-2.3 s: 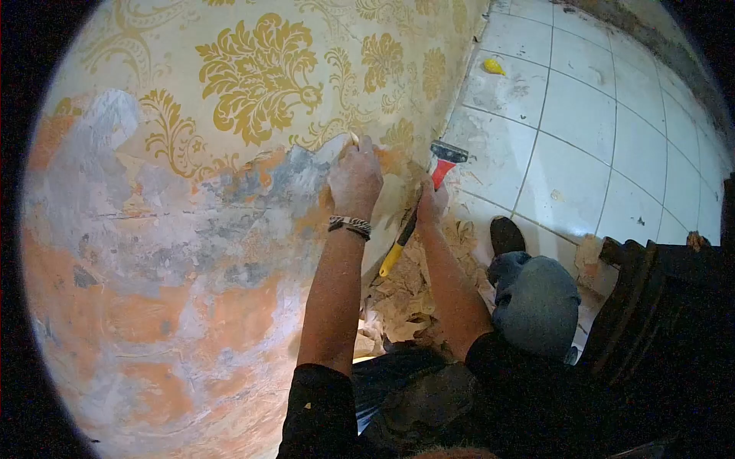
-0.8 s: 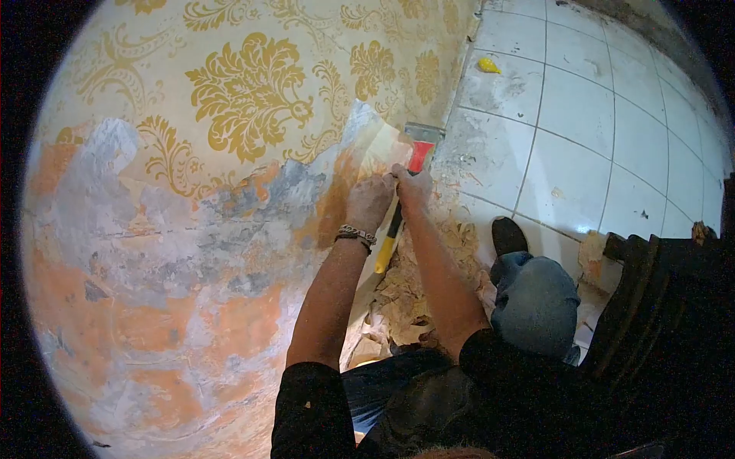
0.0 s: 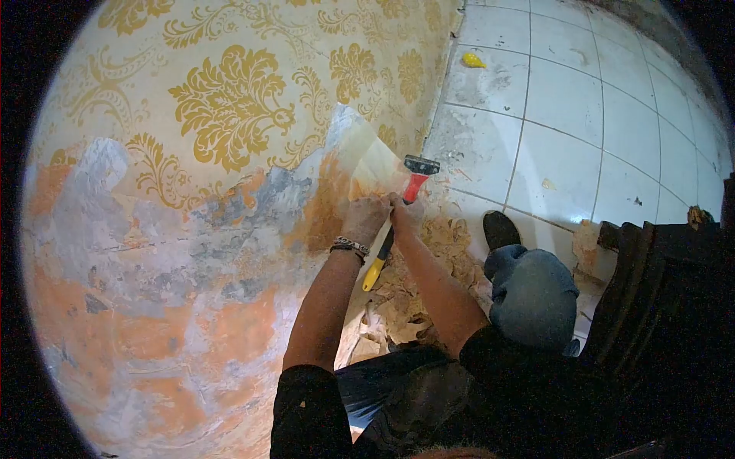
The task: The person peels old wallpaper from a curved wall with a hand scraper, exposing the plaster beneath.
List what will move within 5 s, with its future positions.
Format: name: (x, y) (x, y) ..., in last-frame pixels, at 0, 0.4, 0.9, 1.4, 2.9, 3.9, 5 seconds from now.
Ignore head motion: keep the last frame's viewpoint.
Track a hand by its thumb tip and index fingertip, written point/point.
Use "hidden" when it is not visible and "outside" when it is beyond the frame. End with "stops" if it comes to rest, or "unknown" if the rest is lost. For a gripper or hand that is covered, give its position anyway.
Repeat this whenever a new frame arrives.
scraper with red, black and yellow handle: (405, 204) (412, 218) (415, 230) (420, 277) (400, 196) (359, 149) (353, 90)
pale torn wallpaper piece: (370, 166) (381, 182) (384, 193) (390, 264) hidden hidden hidden
left hand: (382, 207)/(379, 204) (391, 218)/(388, 215) (396, 231)/(394, 231) (406, 287)/(404, 280) (356, 394)/(358, 392) (414, 347)/(418, 346) (304, 253)/(298, 234)
right hand: (390, 196)/(397, 195) (396, 209)/(404, 209) (402, 218)/(411, 219) (405, 261)/(415, 257) (400, 179)/(394, 189) (358, 129)/(353, 137) (336, 103)/(353, 92)

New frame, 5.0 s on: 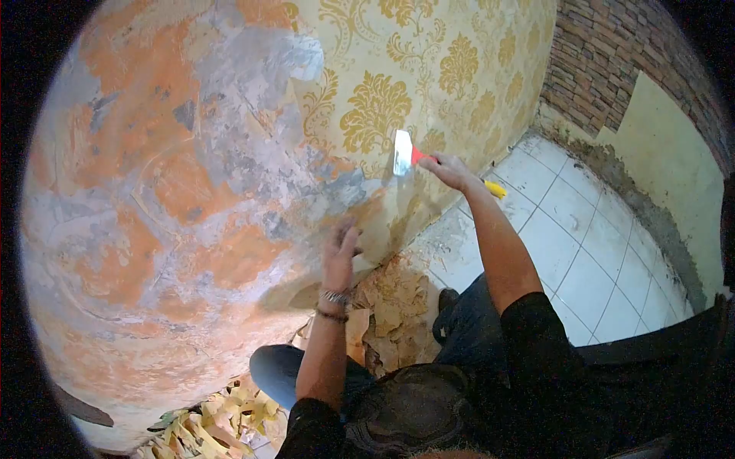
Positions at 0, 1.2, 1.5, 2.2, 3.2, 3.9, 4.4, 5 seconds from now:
scraper with red, black and yellow handle: (433, 162) (444, 177) (431, 184) (424, 184) (428, 171) (421, 157) (416, 156) (408, 156)
long gold-patterned wallpaper strip: (373, 170) (382, 170) (382, 172) (382, 170) (390, 166) (392, 163) (389, 165) (383, 172)
left hand: (354, 231)/(350, 218) (394, 173)/(396, 189) (391, 175)/(395, 190) (392, 177)/(394, 191) (395, 178)/(398, 192) (396, 180)/(400, 193) (395, 190)/(399, 201) (388, 196)/(394, 208)
right hand: (422, 162)/(430, 162) (429, 179)/(438, 177) (420, 181)/(422, 177) (414, 177)/(412, 181) (412, 170)/(417, 170) (406, 166)/(409, 157) (399, 162)/(403, 155) (391, 160)/(394, 156)

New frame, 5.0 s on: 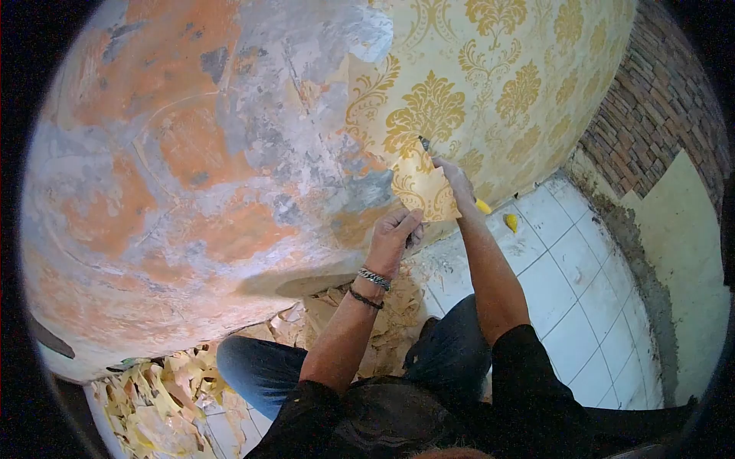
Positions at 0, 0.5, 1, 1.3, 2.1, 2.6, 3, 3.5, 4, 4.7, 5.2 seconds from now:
scraper with red, black and yellow handle: (443, 171) (445, 171) (435, 181) (430, 177) (422, 161) (414, 156) (423, 140) (389, 139) (374, 227) (357, 190) (377, 172)
long gold-patterned wallpaper strip: (423, 188) (425, 196) (413, 204) (407, 207) (403, 223) (391, 222) (384, 217) (393, 290) hidden hidden hidden
left hand: (418, 212)/(420, 226) (418, 221)/(419, 237) (408, 245)/(407, 262) (401, 251)/(400, 268) (391, 267)/(390, 286) (379, 279)/(379, 295) (373, 284)/(373, 299) (380, 314)/(374, 315) (347, 287)/(338, 268) (354, 272)/(345, 256) (270, 261)/(268, 243)
right hand: (426, 170)/(429, 167) (423, 162)/(424, 163) (416, 165)/(419, 162) (409, 162)/(415, 160) (402, 152)/(413, 151) (391, 144)/(407, 148) (390, 135)/(410, 141) (349, 139)/(376, 134) (380, 194)/(373, 202) (353, 218)/(351, 222) (371, 190)/(375, 190)

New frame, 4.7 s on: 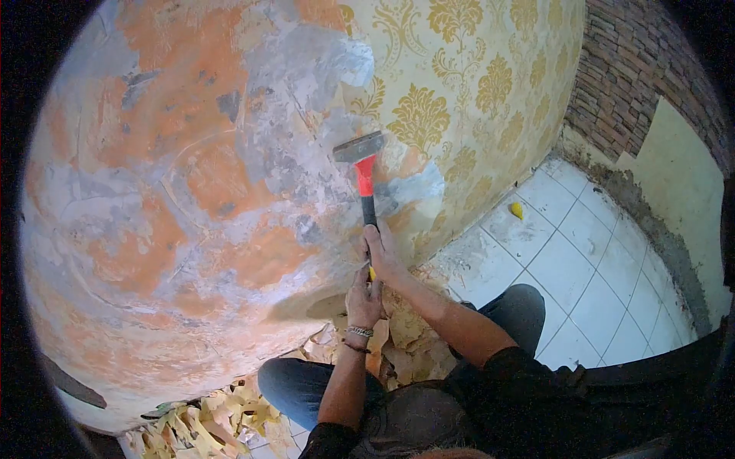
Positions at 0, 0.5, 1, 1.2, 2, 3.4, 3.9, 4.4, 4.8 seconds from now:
scraper with red, black and yellow handle: (367, 201) (382, 182) (379, 104) (394, 88) (404, 176) (411, 138) (414, 126) (431, 104) (436, 86)
curled cream wallpaper strip: hidden hidden hidden hidden (390, 100) (401, 97) (404, 84) (407, 71) (398, 24)
left hand: (377, 277)/(367, 265) (299, 278)/(294, 262) (308, 284)/(303, 268) (307, 287)/(302, 270) (310, 292)/(305, 274) (314, 295)/(309, 277) (314, 295)/(308, 278) (314, 295)/(309, 278) (308, 297)/(302, 281)
right hand: (368, 227)/(367, 232) (380, 198)/(383, 199) (381, 141)/(385, 141) (398, 115)/(400, 126) (401, 186)/(405, 188) (407, 157)/(413, 160) (411, 142)/(416, 144) (424, 112)/(431, 114) (440, 101)/(446, 103)

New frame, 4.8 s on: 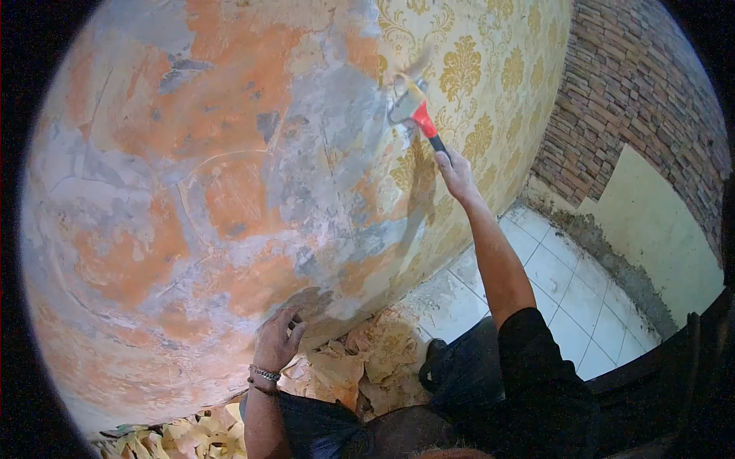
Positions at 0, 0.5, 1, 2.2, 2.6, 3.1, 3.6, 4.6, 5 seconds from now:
scraper with red, black and yellow handle: (435, 140) (449, 132) (452, 128) (445, 142) (448, 145) (454, 129) (443, 122) (443, 127) (449, 109)
curled cream wallpaper strip: (409, 78) (425, 107) (405, 112) (410, 117) (407, 115) (404, 115) (427, 164) hidden hidden
left hand: (304, 326)/(298, 311) (307, 325)/(300, 314) (317, 323)/(311, 312) (418, 152)/(396, 129) (417, 131)/(405, 142) (409, 132)/(408, 140) (426, 193)/(413, 192) (323, 330)/(324, 311) (325, 331)/(324, 312)
right hand: (438, 154)/(440, 156) (449, 138)/(453, 141) (456, 141)/(461, 142) (454, 148)/(455, 156) (457, 151)/(456, 161) (456, 136)/(458, 140) (451, 132)/(456, 139) (445, 133)/(447, 139) (448, 112)/(455, 120)

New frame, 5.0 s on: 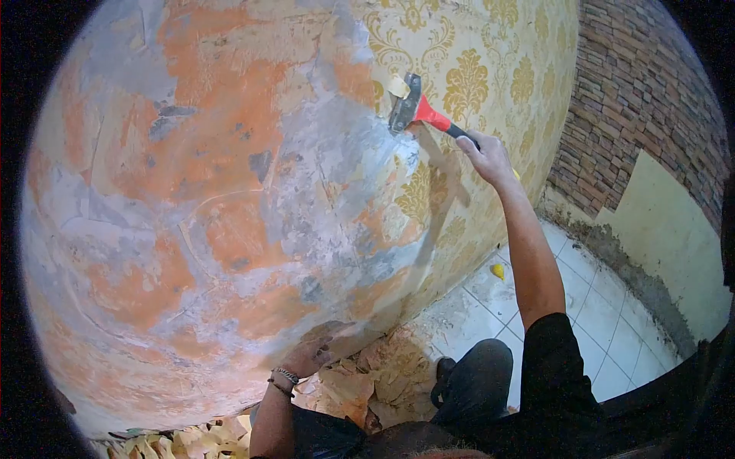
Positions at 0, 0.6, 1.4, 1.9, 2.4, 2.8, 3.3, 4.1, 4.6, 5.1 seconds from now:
scraper with red, black and yellow handle: (454, 131) (447, 130) (405, 137) (411, 120) (405, 109) (406, 95) (421, 65) (417, 67) (393, 126) (417, 154)
crumpled wallpaper scrap: (397, 86) (393, 84) (393, 79) (395, 72) (396, 62) (398, 54) (399, 48) hidden hidden hidden
left hand: (333, 354)/(332, 335) (340, 352)/(340, 334) (338, 363)/(332, 346) (338, 362)/(332, 348) (344, 365)/(337, 349) (338, 363)/(333, 348) (336, 365)/(330, 350) (334, 316)/(330, 291) (399, 80)/(418, 3) (375, 10)/outside
right hand: (453, 135)/(461, 142) (447, 140)/(454, 145) (401, 160)/(408, 158) (409, 137)/(414, 141) (403, 126)/(409, 136) (403, 99)/(409, 110) (421, 87)/(426, 86) (415, 81)/(421, 87) (397, 142)/(399, 140) (422, 171)/(422, 176)

